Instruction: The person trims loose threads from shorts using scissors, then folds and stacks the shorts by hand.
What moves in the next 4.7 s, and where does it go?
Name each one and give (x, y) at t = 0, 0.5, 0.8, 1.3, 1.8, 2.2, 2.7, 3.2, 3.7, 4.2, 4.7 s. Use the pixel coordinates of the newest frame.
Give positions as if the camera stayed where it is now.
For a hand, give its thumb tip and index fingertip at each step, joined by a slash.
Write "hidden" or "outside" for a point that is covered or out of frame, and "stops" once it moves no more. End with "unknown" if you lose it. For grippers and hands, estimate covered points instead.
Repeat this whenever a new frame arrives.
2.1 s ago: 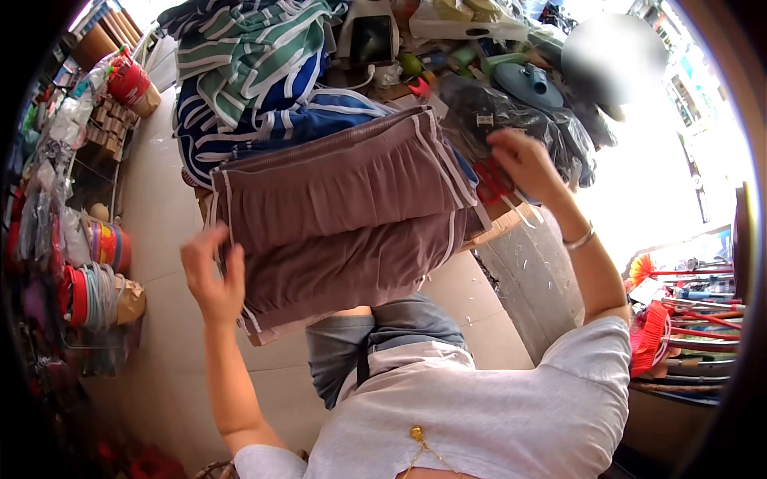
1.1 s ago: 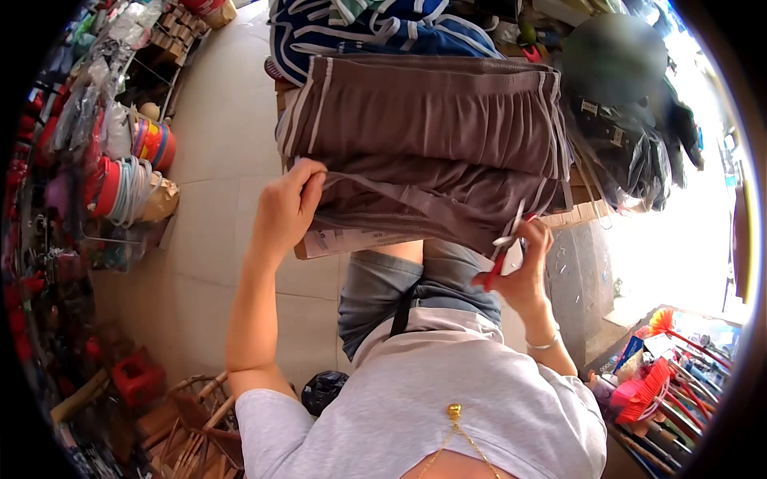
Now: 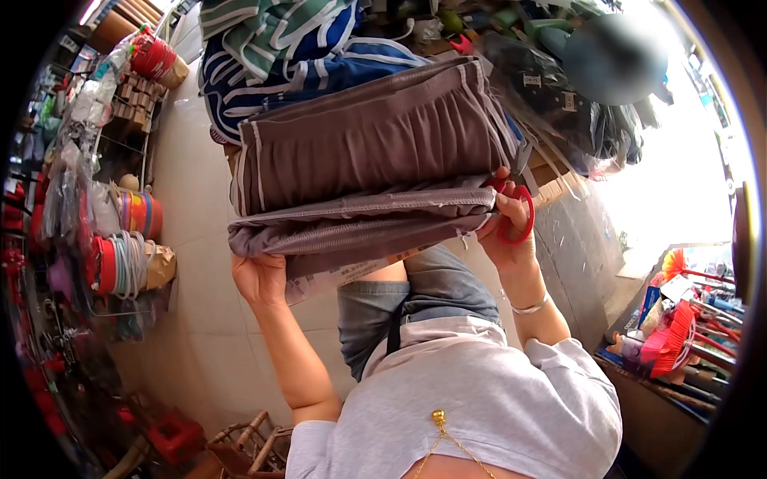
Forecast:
red-handled scissors: (518, 194) (519, 198) (523, 206) (547, 247) (481, 280) (477, 278) (522, 248) (506, 253) (495, 250) (498, 238) (521, 220)
brown shorts with white stripes: (366, 218) (383, 224) (387, 217) (387, 223) (392, 223) (389, 223) (376, 231) (370, 229) (360, 232) (378, 233) (380, 228)
left hand: (234, 233)/(237, 223) (425, 232)/(422, 206) (442, 215)/(440, 199) (422, 227)/(419, 223) (426, 242)/(423, 235) (424, 246)/(421, 239) (475, 295)/(488, 281) (279, 255)/(267, 246) (287, 259)/(283, 261) (264, 247)/(251, 223) (247, 247)/(227, 226)
right hand: (499, 201)/(496, 167) (489, 217)/(496, 175) (491, 225)/(505, 183) (562, 285)/(518, 231) (509, 293)/(456, 296) (492, 291)/(452, 292) (546, 267)/(499, 255) (525, 281)/(482, 249) (495, 284)/(472, 243) (462, 265)/(492, 225) (498, 235)/(508, 201)

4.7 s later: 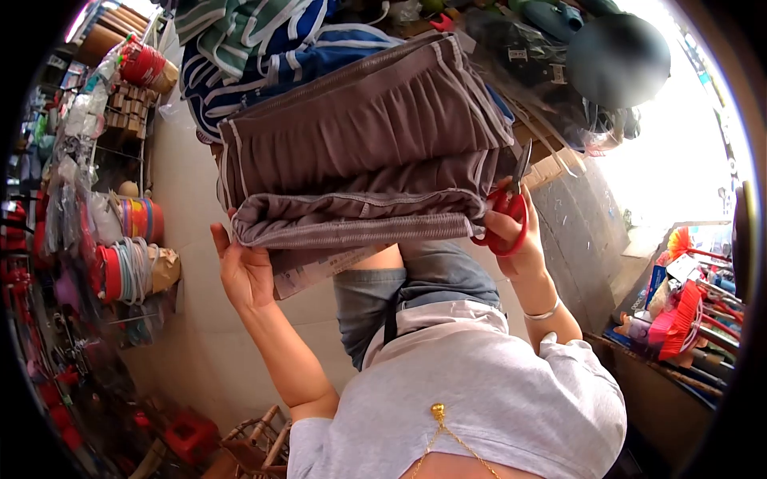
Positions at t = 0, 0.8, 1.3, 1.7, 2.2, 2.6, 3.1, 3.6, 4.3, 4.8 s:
red-handled scissors: (512, 200) (532, 177) (514, 222) (546, 164) (462, 48) (515, 174) (478, 254) (447, 285) (418, 275) (439, 273)
brown shorts with white stripes: (366, 216) (364, 206) (374, 220) (377, 210) (355, 125) (359, 138) stops
left hand: (235, 243)/(214, 225) (223, 248)/(205, 234) (269, 281)/(259, 256) (248, 267)/(234, 236) (233, 141)/(213, 123) (306, 270)/(300, 245) (382, 238)/(374, 227) (372, 243)/(368, 243) (370, 246)/(367, 248) (383, 240)/(376, 232)
right hand: (488, 216)/(498, 181) (505, 203)/(510, 150) (495, 223)/(513, 197) (512, 176)/(536, 124) (441, 58)/(450, 26) (479, 194)/(477, 132) (455, 274)/(466, 237) (449, 317)/(422, 283) (430, 285)/(397, 289) (462, 281)/(419, 290)

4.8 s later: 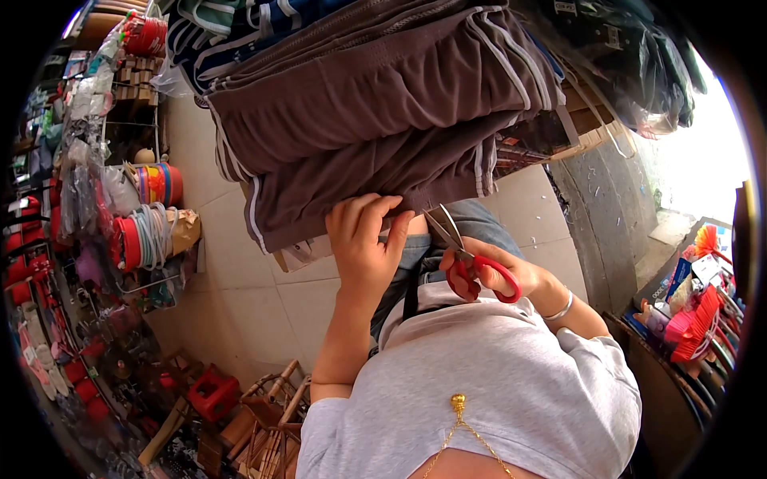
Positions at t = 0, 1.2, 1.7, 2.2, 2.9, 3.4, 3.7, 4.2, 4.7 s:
red-handled scissors: (466, 256) (456, 250) (510, 241) (474, 258) (476, 254) (474, 256) (465, 255) (459, 255) (529, 233)
left hand: (403, 211)/(395, 203) (392, 218)/(390, 217) (420, 227)/(418, 218) (406, 218)/(405, 217) (414, 223)/(408, 218) (416, 220)/(410, 222) (414, 222)/(406, 223) (416, 222)/(406, 222) (476, 276)/(471, 268)
right hand: (493, 272)/(443, 271) (465, 267)/(433, 262) (543, 262)/(487, 248) (495, 278)/(454, 272) (497, 271)/(454, 268) (495, 271)/(455, 270) (480, 272)/(444, 269) (472, 273)/(440, 268) (553, 260)/(505, 238)

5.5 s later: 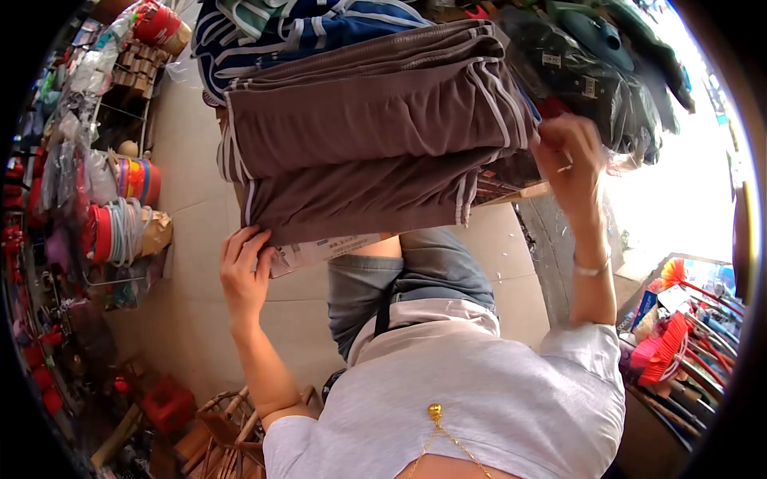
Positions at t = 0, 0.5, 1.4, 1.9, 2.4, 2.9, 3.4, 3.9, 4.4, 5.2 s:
red-handled scissors: (549, 129) (555, 121) (555, 121) (555, 121) (555, 121) (555, 121) (553, 119) (512, 250) (472, 254) (540, 231)
brown shorts with white stripes: (362, 199) (356, 195) (378, 181) (380, 188) (392, 188) (404, 191) (408, 186) (408, 182) (407, 186) (412, 188)
left hand: (267, 247)/(263, 233) (246, 226)/(242, 216) (224, 192)/(244, 163) (257, 200)/(263, 172) (313, 209)/(292, 199) (423, 192)/(428, 176) (423, 208)/(425, 204) (425, 210)/(422, 207) (418, 210)/(414, 205) (459, 254)/(456, 254)
right hand: (535, 142)/(541, 125) (458, 201)/(462, 192) (541, 154)/(523, 147) (512, 170)/(505, 161) (508, 174)/(501, 165) (506, 197)/(500, 187) (556, 123)/(556, 100) (534, 275)/(502, 215) (487, 278)/(444, 250) (565, 258)/(514, 221)

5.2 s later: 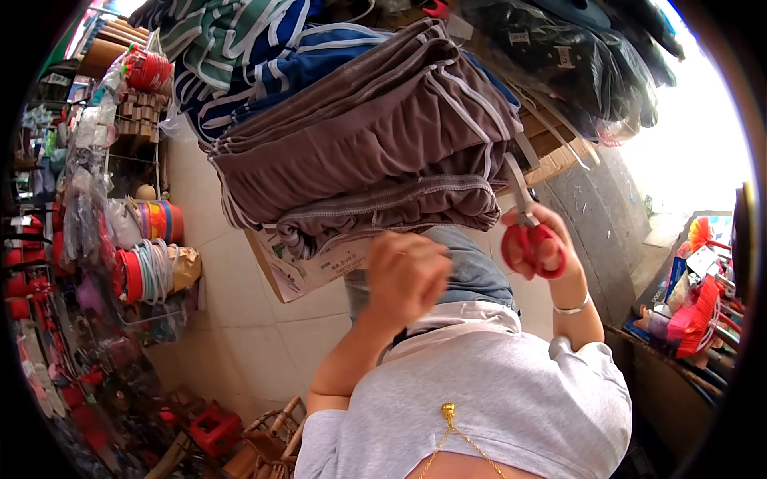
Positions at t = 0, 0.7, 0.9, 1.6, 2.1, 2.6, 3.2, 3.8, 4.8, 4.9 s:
red-handled scissors: (529, 225) (528, 239) (522, 242) (468, 249) (453, 244) (445, 238) (541, 228) (514, 198) (552, 136) (524, 170)
brown shorts with white stripes: (389, 206) (405, 204) (404, 204) (406, 206) (403, 206) (400, 205) (384, 216) (393, 203) stops
left hand: (446, 262)/(442, 263) (417, 194)/(411, 173) (424, 198)/(419, 178) (403, 191)/(399, 190) (398, 192)/(392, 193) (397, 193)/(392, 194) (479, 283)/(486, 271) (328, 239)/(283, 222) (308, 227)/(297, 217) (307, 224)/(297, 213)
right hand: (555, 252)/(500, 219) (567, 285)/(497, 230) (547, 288)/(492, 229) (487, 258)/(443, 257) (465, 247)/(428, 253) (457, 239)/(419, 245) (568, 257)/(518, 212) (502, 225)/(497, 177) (536, 148)/(551, 115) (509, 190)/(525, 148)

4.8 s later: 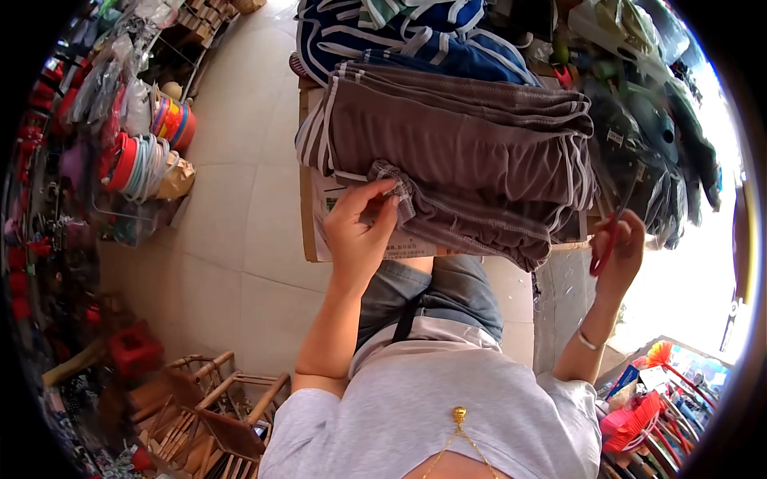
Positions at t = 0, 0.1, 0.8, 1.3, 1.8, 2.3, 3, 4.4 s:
red-handled scissors: (612, 225) (590, 241) (448, 279) (422, 269) (402, 258) (400, 254) (619, 183) (605, 180)
left hand: (393, 199)/(388, 184) (393, 196)/(389, 181) (376, 198)/(374, 196) (373, 203)/(368, 200) (364, 210)/(364, 211) (363, 212)/(363, 214) (519, 305)/(533, 301) (520, 229)/(517, 217)
right hand: (597, 228)/(617, 210) (575, 250)/(595, 225) (469, 293)/(420, 274) (425, 278)/(398, 267) (397, 268)/(381, 254) (392, 267)/(380, 250) (613, 189)/(628, 178) (604, 181)/(610, 171)

